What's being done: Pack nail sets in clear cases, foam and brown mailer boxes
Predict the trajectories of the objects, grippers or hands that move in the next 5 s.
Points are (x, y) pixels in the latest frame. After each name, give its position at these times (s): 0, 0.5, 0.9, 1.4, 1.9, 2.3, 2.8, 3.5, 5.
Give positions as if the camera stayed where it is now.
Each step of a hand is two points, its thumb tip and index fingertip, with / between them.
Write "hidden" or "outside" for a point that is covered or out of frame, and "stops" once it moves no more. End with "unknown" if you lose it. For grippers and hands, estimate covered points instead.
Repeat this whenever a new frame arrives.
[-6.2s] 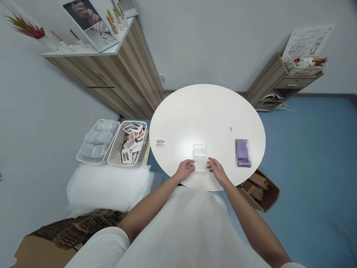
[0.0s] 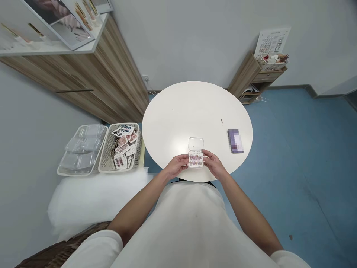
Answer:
clear plastic hinged case: (196, 155) (198, 156) (198, 157) (197, 156) (203, 153) (206, 155) (192, 156) (156, 146) (155, 140)
card of pink press-on nails: (196, 160) (198, 158) (198, 157) (197, 156) (203, 153) (206, 155) (192, 156) (156, 146) (155, 140)
left hand: (189, 160)/(191, 158) (191, 158)/(195, 156) (191, 157)/(195, 155) (190, 158)/(193, 156) (201, 158)/(201, 159) (205, 159)/(204, 156) (194, 164)/(185, 154) (158, 153)/(150, 144) (160, 178)/(148, 169)
right hand: (205, 158)/(202, 151) (207, 150)/(203, 147) (209, 155)/(206, 148) (203, 159)/(205, 152) (210, 155)/(210, 146) (215, 164)/(211, 148) (199, 161)/(196, 147) (157, 151)/(163, 140) (170, 162)/(170, 148)

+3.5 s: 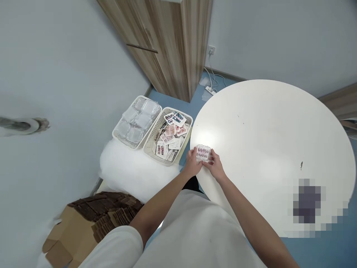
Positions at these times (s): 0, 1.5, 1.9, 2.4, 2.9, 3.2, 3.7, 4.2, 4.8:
clear plastic hinged case: (203, 153) (204, 145) stops
card of pink press-on nails: (203, 153) (203, 145) stops
white foam wrap sheet: hidden hidden hidden hidden (150, 175) (148, 174) (144, 175) (146, 181) (187, 189)
left hand: (202, 163)/(197, 147) (195, 193)/(187, 178) (178, 214)/(166, 201) (165, 219)/(159, 204) (154, 181)/(153, 174) (151, 173)/(149, 173) (144, 176)/(148, 176) (140, 186)/(143, 182) (176, 198)/(164, 187)
right hand: (203, 162)/(211, 149) (215, 188)/(222, 171) (205, 200)/(204, 183) (169, 206)/(167, 197) (156, 177)/(153, 168) (155, 175)/(151, 168) (151, 180)/(145, 177) (143, 178)/(141, 169) (200, 204)/(200, 195)

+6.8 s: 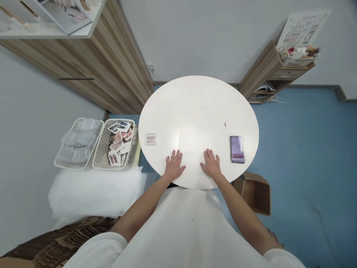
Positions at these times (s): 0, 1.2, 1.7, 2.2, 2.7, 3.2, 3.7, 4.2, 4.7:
clear plastic hinged case: (151, 139) (151, 139) (159, 144) (191, 158) (195, 163) (193, 162) (193, 162) (196, 162) (197, 163)
card of pink press-on nails: (151, 139) (151, 139) (159, 144) (191, 158) (195, 164) (193, 164) (193, 162) (196, 162) hidden
left hand: (184, 166)/(183, 154) (146, 146)/(142, 140) (153, 151)/(154, 144) (183, 164)/(185, 158) (189, 174)/(191, 165) (190, 177)/(194, 166) (192, 176)/(194, 167) (191, 168)/(195, 164) (193, 166)/(194, 163)
right hand: (202, 163)/(204, 152) (155, 147)/(159, 140) (162, 153)/(165, 144) (198, 169)/(196, 161) (204, 174)/(200, 166) (197, 174)/(194, 164) (198, 170)/(194, 164) (201, 173)/(198, 162) (204, 166)/(199, 162)

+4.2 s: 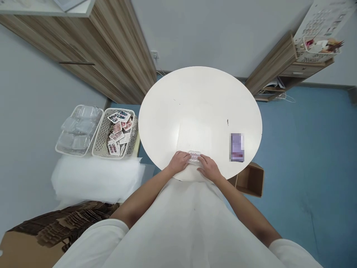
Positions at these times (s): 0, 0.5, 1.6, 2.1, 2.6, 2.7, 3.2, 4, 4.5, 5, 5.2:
white foam wrap sheet: (194, 144) (194, 145) (193, 144) (191, 148) (190, 149) (189, 149) (186, 148) (185, 149) (187, 148) stops
left hand: (189, 162)/(193, 159) (191, 161)/(192, 158) (192, 156)/(195, 148) (188, 161)/(192, 153) (191, 169)/(196, 158) (192, 170)/(196, 158) (187, 169)/(191, 157) (176, 165)/(169, 156) (178, 158)/(175, 159) (182, 161)/(179, 163) (186, 164)/(185, 165)
right hand: (199, 168)/(197, 158) (202, 162)/(198, 157) (207, 146)/(208, 141) (202, 164)/(210, 159) (201, 159)/(204, 161) (200, 158)/(203, 161) (193, 159)/(190, 156) (192, 162)/(193, 153) (193, 162)/(193, 154) (190, 163)/(191, 155) (189, 164)/(190, 156)

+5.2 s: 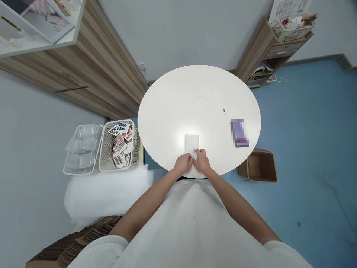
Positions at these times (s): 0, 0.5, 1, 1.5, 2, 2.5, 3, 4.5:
white foam wrap sheet: (191, 145) (192, 148) (191, 147) (192, 155) (192, 152) (192, 150) (191, 149) (149, 134)
left hand: (192, 159)/(191, 161) (190, 160)/(190, 154) (191, 160)/(193, 151) (192, 169)/(191, 159) (188, 156)/(187, 151) (184, 156)/(182, 152) (187, 158)/(184, 153) (154, 147)/(145, 142)
right hand: (195, 159)/(194, 152) (195, 157)/(195, 151) (193, 167)/(190, 150) (195, 167)/(191, 160) (195, 148)/(195, 143) (206, 155)/(206, 149) (199, 157)/(196, 150) (156, 144)/(157, 135)

